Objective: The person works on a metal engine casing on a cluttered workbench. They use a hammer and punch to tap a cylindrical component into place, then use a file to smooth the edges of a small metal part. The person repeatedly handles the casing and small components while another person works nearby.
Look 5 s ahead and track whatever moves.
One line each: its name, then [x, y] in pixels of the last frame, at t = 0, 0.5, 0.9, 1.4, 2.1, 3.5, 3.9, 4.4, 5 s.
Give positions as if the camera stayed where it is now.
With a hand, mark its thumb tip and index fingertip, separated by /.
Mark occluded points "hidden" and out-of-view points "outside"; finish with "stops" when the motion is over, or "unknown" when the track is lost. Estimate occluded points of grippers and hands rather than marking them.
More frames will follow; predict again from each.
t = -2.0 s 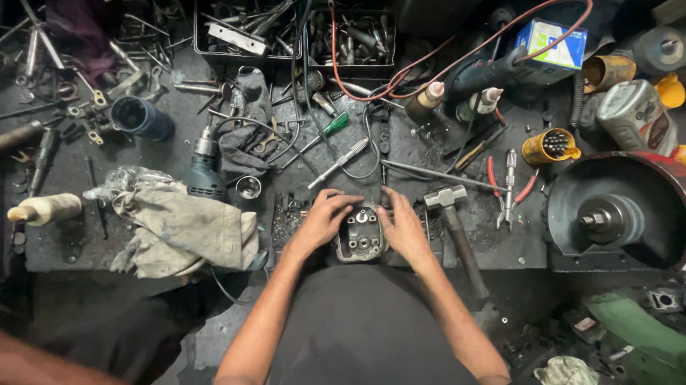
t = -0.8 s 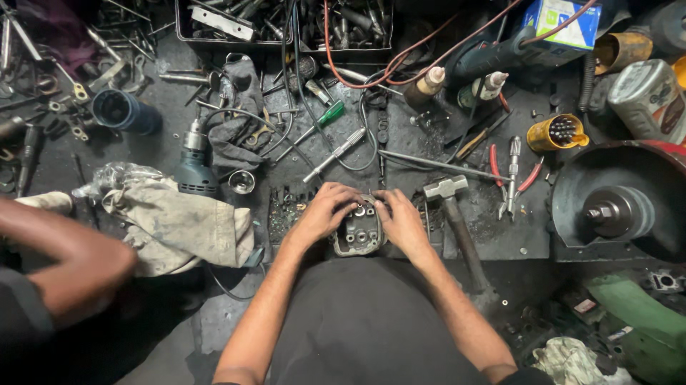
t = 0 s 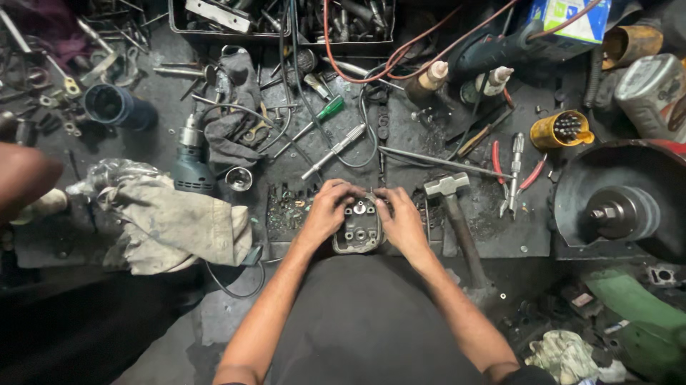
steel hammer: [459, 219] [459, 219] [459, 219] [459, 219] [460, 210] [445, 214] [464, 200] [456, 210] [452, 209]
long silver knurled punch: [334, 152] [334, 152] [334, 152] [344, 145] [374, 156] [371, 179] [371, 175] stops
left hand: [351, 200]/[361, 190] [353, 197]/[360, 188] [354, 198]/[361, 188] [344, 153]/[345, 136] [380, 162]/[391, 148] [391, 186]/[379, 192] stops
right hand: [379, 202]/[379, 192] [380, 199]/[378, 189] [379, 199]/[380, 190] [388, 194]/[389, 182] [452, 203]/[473, 184] [435, 195]/[420, 178] [448, 159]/[421, 159] [425, 168]/[410, 149] [425, 170]/[411, 152]

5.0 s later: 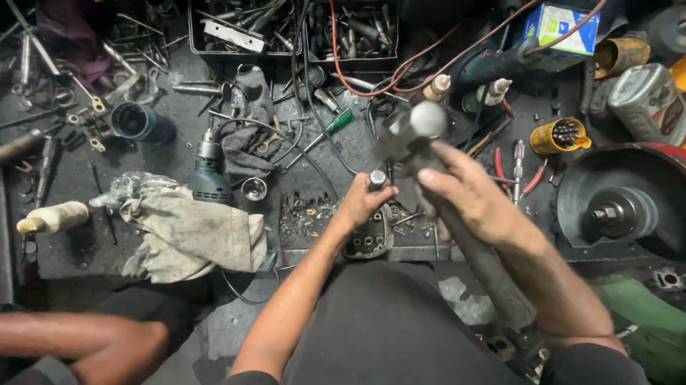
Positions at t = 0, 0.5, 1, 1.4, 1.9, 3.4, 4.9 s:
steel hammer: [456, 209] [438, 218] [429, 214] [465, 192] [434, 216] [438, 206] [436, 209]
left hand: [395, 191]/[384, 198] [393, 186]/[392, 189] [391, 187]/[385, 193] [394, 189]/[384, 196] [391, 189]/[386, 194] [392, 187]/[383, 191] [387, 180]/[387, 184]
right hand: [427, 174]/[412, 159] [402, 177]/[395, 182] [398, 186]/[394, 168] [452, 163]/[427, 155] [406, 180]/[396, 174] [413, 166]/[403, 179] [424, 177]/[410, 192]

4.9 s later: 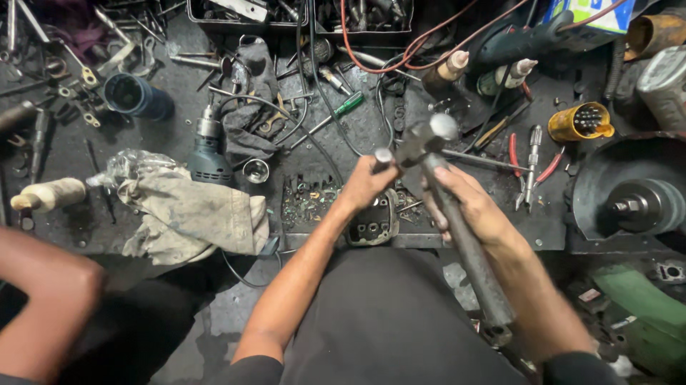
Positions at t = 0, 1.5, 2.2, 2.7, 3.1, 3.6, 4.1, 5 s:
metal engine casing: [372, 220] [378, 214] [366, 216] [368, 216] [370, 218] [381, 238] [410, 217] [402, 221]
steel hammer: [452, 203] [482, 230] stops
long silver knurled punch: [382, 163] [309, 226] stops
small engine valve: hidden [483, 123] [398, 204] [384, 212] [385, 213] [390, 227] hidden hidden
left hand: [400, 169]/[399, 173] [381, 247]/[368, 175] [321, 190]/[369, 184] [325, 191]/[373, 187] [323, 188]/[373, 183] [358, 191]/[398, 190] [354, 189]/[373, 189] [389, 254]/[384, 206]
right hand: [442, 169]/[425, 183] [484, 126]/[489, 129] [402, 213]/[411, 204] [396, 233]/[386, 214] [415, 241]/[422, 219] [430, 244]/[413, 196] [458, 195]/[434, 202] [446, 198]/[434, 208]

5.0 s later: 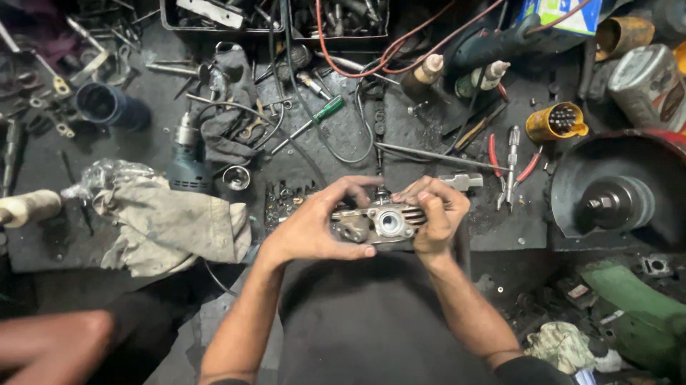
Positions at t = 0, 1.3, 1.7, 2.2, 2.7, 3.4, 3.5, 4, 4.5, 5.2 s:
metal engine casing: [379, 222] [389, 215] [385, 219] [382, 221] [384, 219] [354, 192] [348, 200] [350, 202] [355, 207] [350, 209]
left hand: [370, 255]/[364, 207] [388, 254]/[384, 197] [384, 259]/[386, 198] [380, 255]/[381, 194] [382, 252]/[378, 203] [327, 208]/[342, 201] [332, 208]/[346, 204] [346, 221]/[336, 206] [348, 222]/[336, 207] [337, 226]/[335, 206]
right hand: [426, 198]/[415, 208] [427, 187]/[418, 203] [419, 191]/[411, 205] [416, 191]/[407, 205] [419, 185]/[413, 202] [391, 180]/[387, 188] [377, 200]/[381, 206] [356, 217]/[363, 202] [466, 131]/[463, 119] [440, 157]/[447, 149]

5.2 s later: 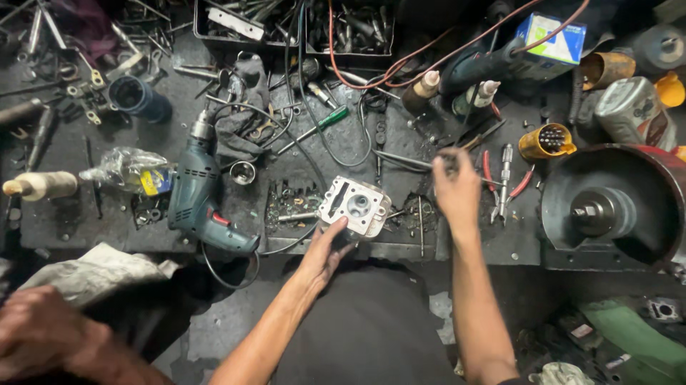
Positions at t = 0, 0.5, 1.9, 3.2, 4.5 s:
metal engine casing: [355, 207] [364, 248] [352, 262] [332, 260] [371, 244]
long silver knurled punch: [300, 216] [300, 216] [328, 221] [333, 137] [333, 137]
thick dark steel punch: [41, 137] [41, 137] [41, 137] [41, 137] [359, 234]
left hand: [343, 221]/[340, 207] [355, 266]/[347, 252] [323, 231]/[323, 214] [39, 154]/[34, 150] [356, 235]/[357, 215]
right hand: [438, 161]/[444, 155] [375, 231]/[370, 221] [358, 245]/[372, 227] [326, 236]/[340, 222] [368, 232]/[366, 216]

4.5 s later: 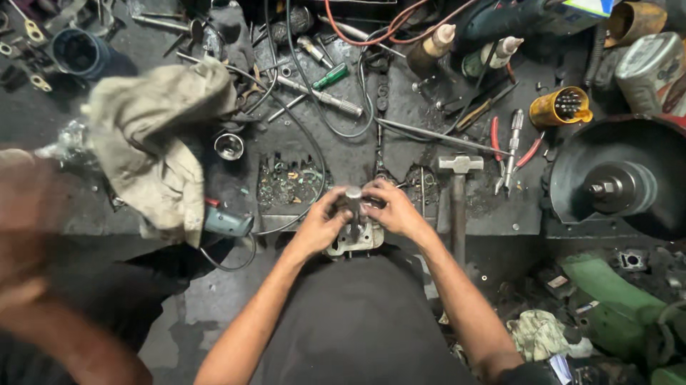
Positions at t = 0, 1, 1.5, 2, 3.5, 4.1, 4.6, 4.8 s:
steel hammer: [459, 201] [459, 201] [468, 213] [447, 249] [449, 242] [436, 256] [441, 254] [439, 243]
thick dark steel punch: [354, 209] [376, 223] [375, 219] stops
left hand: [350, 214]/[352, 192] [368, 229]/[379, 216] [366, 227]/[378, 218] [367, 227]/[373, 221] [361, 229]/[370, 223] [364, 230]/[375, 218] [365, 229]/[377, 221] [365, 227]/[377, 215]
right hand: [363, 211]/[362, 194] [430, 185]/[439, 178] [465, 191]/[467, 189] [406, 226]/[407, 204] [423, 221]/[417, 228] [403, 236]/[399, 220] [411, 230]/[406, 227] [414, 216]/[412, 226]

